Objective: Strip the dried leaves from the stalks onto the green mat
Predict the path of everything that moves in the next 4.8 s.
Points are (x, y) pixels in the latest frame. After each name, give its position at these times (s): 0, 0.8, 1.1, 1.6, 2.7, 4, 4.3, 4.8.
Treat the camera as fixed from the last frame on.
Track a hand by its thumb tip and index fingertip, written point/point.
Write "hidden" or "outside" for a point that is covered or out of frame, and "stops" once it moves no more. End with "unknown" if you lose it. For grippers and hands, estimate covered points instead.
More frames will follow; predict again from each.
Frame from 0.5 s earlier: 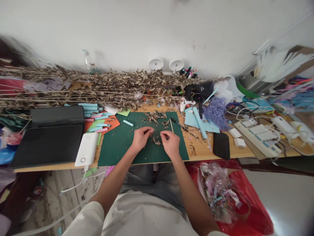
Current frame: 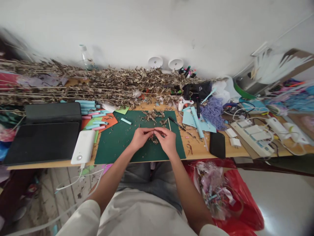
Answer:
small dried plant piece: (163, 122) (163, 122) (163, 122) (163, 122) (163, 123) (154, 125) (155, 127) (155, 129)
right hand: (157, 132)/(155, 128) (157, 135)/(155, 133) (156, 133)/(153, 133) (157, 135)/(155, 131) (165, 127)/(163, 125) (156, 126)/(156, 123) (156, 128)/(157, 126) (157, 129)/(157, 128)

